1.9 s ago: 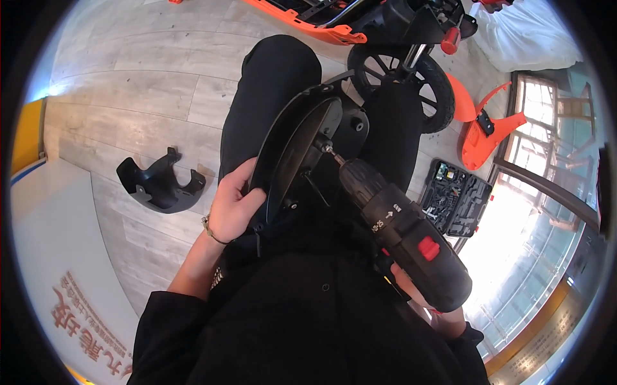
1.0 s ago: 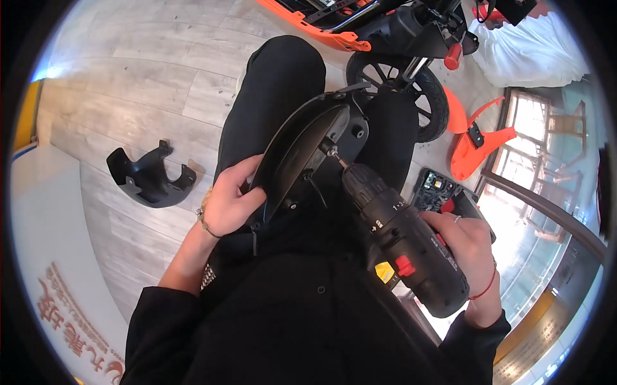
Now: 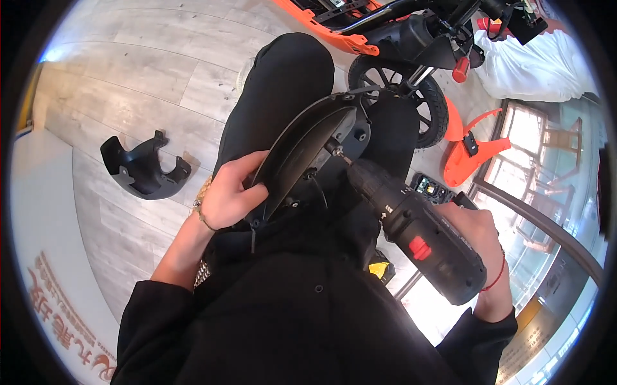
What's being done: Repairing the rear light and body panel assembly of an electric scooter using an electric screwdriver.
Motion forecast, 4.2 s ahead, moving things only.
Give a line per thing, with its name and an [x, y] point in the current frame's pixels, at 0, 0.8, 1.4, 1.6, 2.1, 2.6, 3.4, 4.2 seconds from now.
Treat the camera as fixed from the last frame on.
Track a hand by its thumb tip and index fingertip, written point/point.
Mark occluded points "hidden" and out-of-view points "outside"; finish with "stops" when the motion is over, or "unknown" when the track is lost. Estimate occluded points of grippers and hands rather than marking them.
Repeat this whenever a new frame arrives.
black cordless electric screwdriver: [422, 234] [406, 238] [416, 255] [418, 260] [421, 264] [377, 190] [353, 204] [364, 216]
black rear panel with red tail light: [310, 154] [310, 156] [329, 171] [336, 175] [328, 166] [282, 127] [278, 104] [317, 118]
left hand: [263, 188]/[280, 157] [263, 186]/[281, 157] [282, 186]/[298, 169] [289, 188]/[303, 170] [284, 181]/[292, 166] [231, 182]/[246, 142] [223, 168]/[236, 128] [263, 176]/[276, 136]
right hand: [430, 241]/[431, 218] [431, 236]/[427, 216] [454, 253]/[441, 228] [456, 260]/[442, 233] [457, 266]/[447, 239] [375, 234]/[400, 202] [352, 242]/[373, 213] [357, 195]/[366, 182]

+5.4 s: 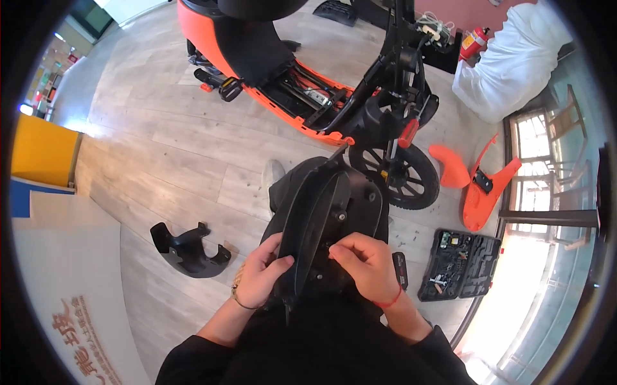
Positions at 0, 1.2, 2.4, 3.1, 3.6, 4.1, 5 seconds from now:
black rear panel with red tail light: [323, 226] [347, 203] [250, 209] [242, 193] [258, 204] [256, 206] [243, 203]
left hand: [289, 256]/[297, 236] [303, 229]/[296, 209] [207, 228]/[224, 215] [195, 205]/[218, 192] [204, 207]/[228, 193] [202, 212]/[229, 199] [195, 213]/[221, 198]
right hand: [333, 249]/[333, 255] [388, 207]/[367, 200] [268, 257]/[271, 226] [362, 267]/[361, 252] outside unknown

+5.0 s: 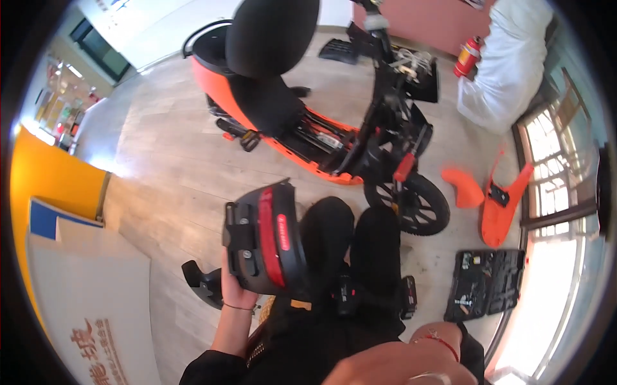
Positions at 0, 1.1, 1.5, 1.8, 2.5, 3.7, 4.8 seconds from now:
black cordless electric screwdriver: [357, 295] [366, 295] [451, 282] [434, 282] [382, 262] [412, 261] [323, 264]
black rear panel with red tail light: [265, 241] [255, 250] [270, 248] [290, 247] [300, 274] [322, 266] [309, 236]
left hand: [225, 249]/[246, 237] [215, 255]/[236, 244] [228, 252]/[248, 243] [243, 249]/[263, 242] [265, 278]/[270, 263] [302, 296]/[289, 267] [299, 294]/[294, 260]

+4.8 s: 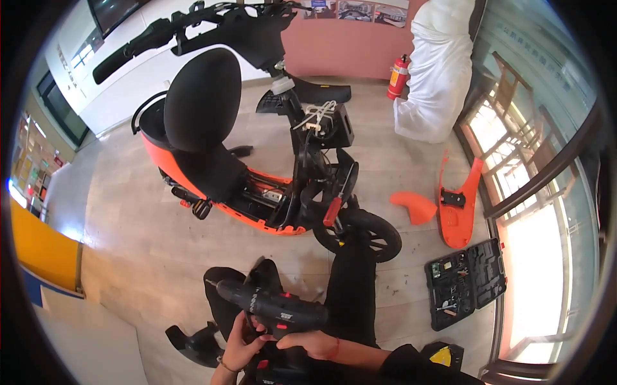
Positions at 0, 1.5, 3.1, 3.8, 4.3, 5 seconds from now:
black cordless electric screwdriver: [275, 310] [359, 275] [155, 176] [133, 215] [104, 205] [111, 160]
black rear panel with red tail light: [262, 289] [208, 285] [67, 269] [60, 180] [82, 120] [124, 70]
left hand: [265, 339]/[254, 311] [202, 308]/[208, 297] [58, 280]/[67, 275] [52, 183]/[59, 184] [75, 121]/[81, 124] [118, 68]/[122, 74]
right hand: [278, 343]/[262, 318] [360, 294]/[356, 288] [149, 185]/[156, 187] [128, 220]/[127, 225] [99, 206]/[99, 211] [107, 157]/[108, 162]

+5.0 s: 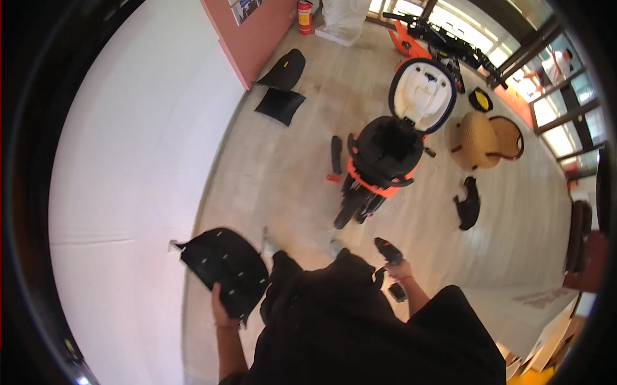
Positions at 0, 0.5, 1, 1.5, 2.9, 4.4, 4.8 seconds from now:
black cordless electric screwdriver: [390, 255] [339, 336] [331, 286] [353, 253] [327, 268] [359, 216] [367, 206]
black rear panel with red tail light: [226, 267] [254, 199] [300, 183] [348, 204] [322, 226] [369, 189] [373, 185]
left hand: [216, 283]/[229, 274] [233, 202]/[249, 207] [287, 175]/[294, 184] [337, 194]/[336, 204] [312, 206]/[316, 209] [364, 188]/[366, 177] [366, 182]/[367, 169]
right hand: [386, 266]/[388, 265] [328, 336]/[328, 338] [319, 286]/[320, 287] [347, 244]/[338, 244] [317, 259]/[316, 256] [352, 208]/[353, 208] [359, 198]/[361, 197]

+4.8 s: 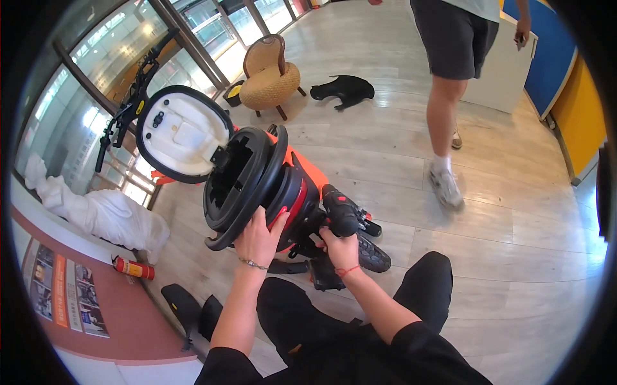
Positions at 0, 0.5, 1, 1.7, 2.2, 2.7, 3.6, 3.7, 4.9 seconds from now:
black cordless electric screwdriver: [337, 214] [330, 217] [329, 222] [328, 213] [327, 221] [336, 226] [328, 220] [329, 221] [356, 218]
black rear panel with red tail light: [294, 204] [287, 208] [289, 208] [279, 222] [284, 228] [288, 233] [288, 223] [289, 223] [288, 207]
left hand: [285, 215]/[263, 214] [276, 217]/[252, 212] [274, 223]/[253, 210] [262, 247]/[252, 245] [259, 244]/[240, 242] [259, 244]/[238, 236] [260, 242]/[245, 233] [265, 244]/[243, 232] [277, 244]/[235, 234]
right hand: [323, 230]/[322, 228] [308, 231]/[306, 228] [301, 229]/[307, 225] [306, 218]/[312, 216] [310, 219]/[312, 220] [320, 225]/[320, 222] [312, 217]/[313, 220] [311, 217]/[312, 219] [338, 226]/[340, 221]

